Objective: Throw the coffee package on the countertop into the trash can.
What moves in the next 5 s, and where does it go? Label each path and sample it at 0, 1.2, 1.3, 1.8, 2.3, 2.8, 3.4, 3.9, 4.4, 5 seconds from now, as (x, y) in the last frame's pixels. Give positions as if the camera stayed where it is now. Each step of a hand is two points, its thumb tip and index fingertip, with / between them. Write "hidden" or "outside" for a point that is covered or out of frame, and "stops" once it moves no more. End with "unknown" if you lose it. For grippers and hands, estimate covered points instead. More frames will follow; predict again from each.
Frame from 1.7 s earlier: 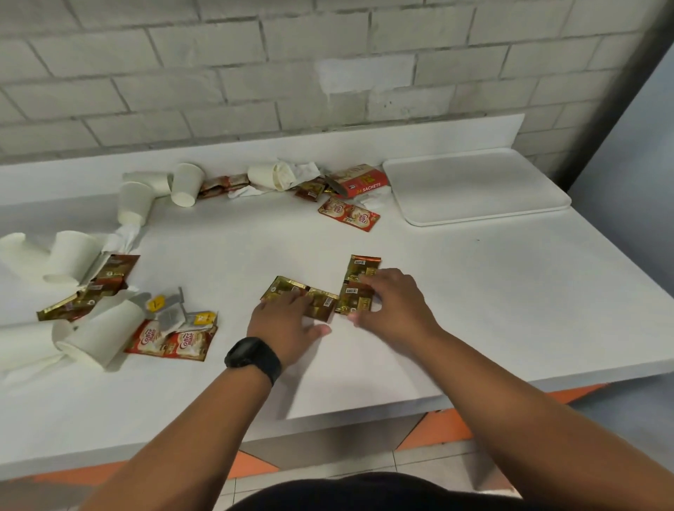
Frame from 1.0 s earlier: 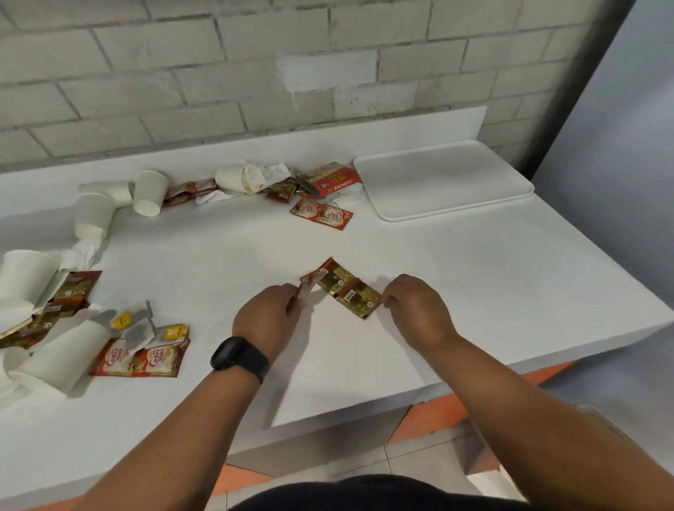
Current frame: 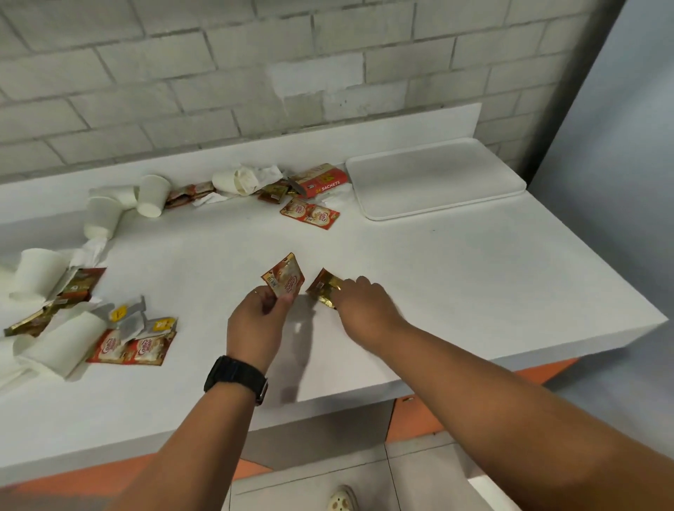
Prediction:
gold and red sachet strip: (283, 277) (639, 429) (630, 435) (663, 475) hidden hidden hidden hidden hidden hidden
gold and red sachet strip: (326, 289) outside (653, 499) hidden hidden hidden hidden hidden hidden hidden
Coffee-mate package: (320, 180) (320, 180) (320, 180) (320, 180) (320, 180) (320, 180) (320, 180) (320, 180) (322, 181) (266, 180)
left hand: (285, 292)/(282, 303) (632, 418)/(637, 426) (622, 424)/(627, 431) (644, 462)/(627, 440) (620, 419)/(601, 395) (538, 340)/(537, 331) (308, 264)/(311, 256) (281, 221)/(279, 214) (308, 172)/(293, 172) (245, 186)/(231, 175)
right hand: (355, 313)/(344, 303) outside outside/(672, 492) outside (650, 472)/(639, 459) (561, 363)/(554, 351) (364, 268)/(359, 262) (327, 223)/(338, 210) (326, 201)/(334, 186) (313, 217)/(328, 195)

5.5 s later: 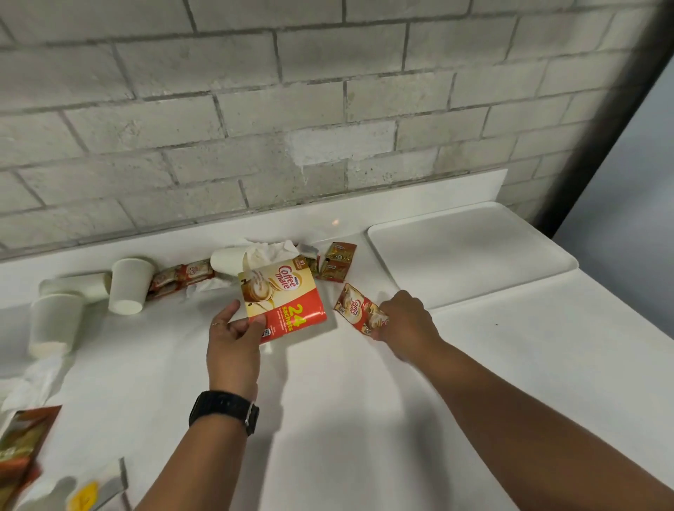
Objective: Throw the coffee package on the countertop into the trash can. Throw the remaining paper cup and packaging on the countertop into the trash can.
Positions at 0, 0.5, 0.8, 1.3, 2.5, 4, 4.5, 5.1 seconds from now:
Coffee-mate package: (283, 299) (398, 334) (619, 411) outside outside stops
red creamer sachet strip: (360, 311) (493, 341) outside outside hidden hidden hidden hidden
left hand: (262, 314)/(237, 299) (372, 348)/(361, 326) (576, 413)/(566, 393) outside outside outside outside outside
right hand: (369, 331)/(382, 314) (491, 372)/(490, 358) outside outside outside outside outside outside

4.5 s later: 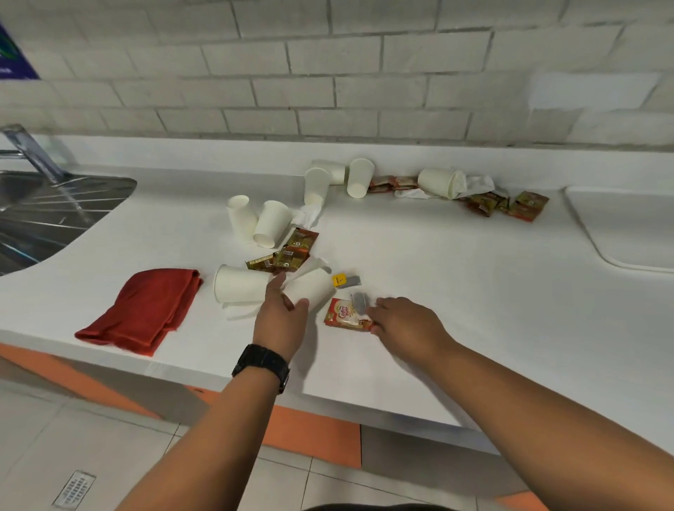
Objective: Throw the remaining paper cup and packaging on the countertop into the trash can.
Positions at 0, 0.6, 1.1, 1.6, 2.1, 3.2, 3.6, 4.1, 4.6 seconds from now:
white paper cup: (309, 290) (333, 304) (376, 320) outside outside outside hidden hidden hidden
creamer sachet strip with tea bags: (351, 314) (370, 320) (438, 326) outside outside hidden hidden hidden hidden
left hand: (301, 297)/(282, 272) (315, 305)/(313, 286) (355, 313)/(350, 294) outside outside outside outside (527, 478)/(525, 452) (359, 409)/(348, 381)
right hand: (374, 325)/(370, 311) (411, 344)/(390, 309) (467, 323)/(458, 322) outside outside outside outside (603, 472)/(588, 467) (437, 401)/(428, 382)

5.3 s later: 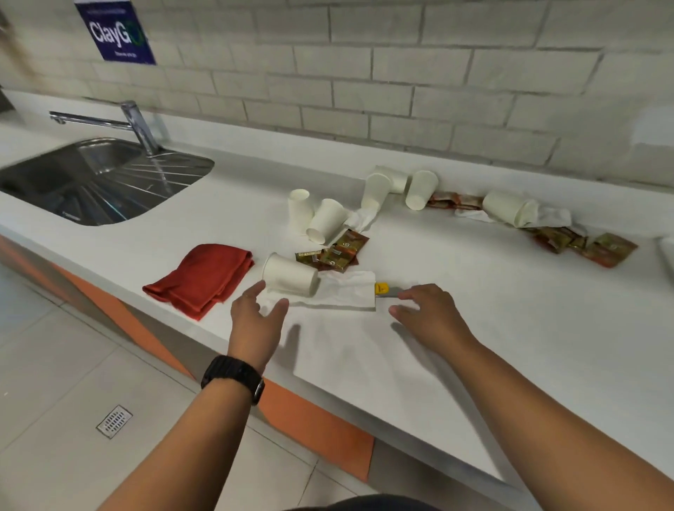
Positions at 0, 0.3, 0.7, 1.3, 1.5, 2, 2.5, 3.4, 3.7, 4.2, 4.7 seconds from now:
white paper cup: (290, 275) (291, 276) (282, 269) (310, 269) (346, 279) (539, 393) outside outside outside outside outside
white napkin with tea bag: (339, 291) (339, 291) (336, 286) (382, 293) (440, 302) outside outside outside outside stops
left hand: (283, 296)/(262, 280) (273, 271)/(254, 256) (264, 263)/(264, 269) (287, 257)/(286, 263) (326, 266)/(325, 272) (535, 389)/(527, 397) outside outside outside outside outside
right hand: (390, 307)/(395, 297) (316, 300)/(330, 272) (352, 278)/(349, 281) (383, 305)/(386, 290) (413, 316)/(422, 315) outside outside outside outside outside outside

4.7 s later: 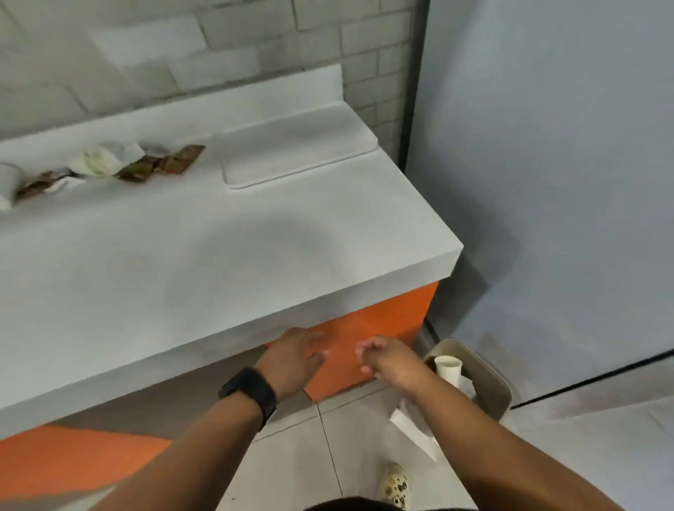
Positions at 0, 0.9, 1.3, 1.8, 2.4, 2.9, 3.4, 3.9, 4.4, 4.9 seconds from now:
white paper cup: outside outside outside outside outside outside outside (21, 285) (199, 279) (351, 324)
bunch of gold and red sachets: outside outside outside outside outside outside outside (87, 285) (283, 296) (451, 356)
left hand: (328, 348)/(324, 330) outside outside outside outside outside outside outside (159, 279)/(149, 245) (328, 328)/(332, 287)
right hand: (360, 355)/(355, 354) outside outside outside outside outside outside (43, 305)/(24, 296) (248, 318)/(241, 311) (430, 372)/(436, 359)

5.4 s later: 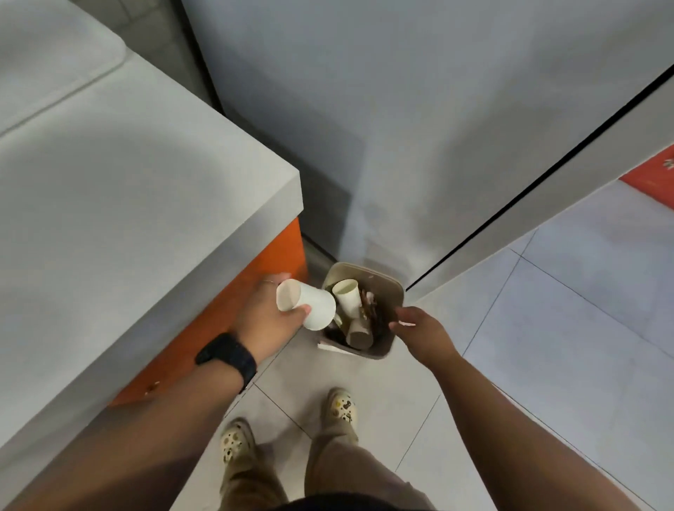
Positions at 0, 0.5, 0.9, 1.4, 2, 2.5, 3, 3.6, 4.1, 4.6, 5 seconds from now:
white paper cup: (306, 305) (345, 323) (345, 323) hidden hidden hidden hidden hidden hidden hidden hidden
left hand: (306, 309)/(290, 276) (318, 323)/(290, 289) (276, 331)/(250, 306) (62, 442)/(69, 435) outside outside unknown
right hand: (391, 324)/(396, 312) (391, 324)/(390, 320) (322, 302)/(317, 292) (78, 376)/(62, 385) outside outside outside outside outside outside outside

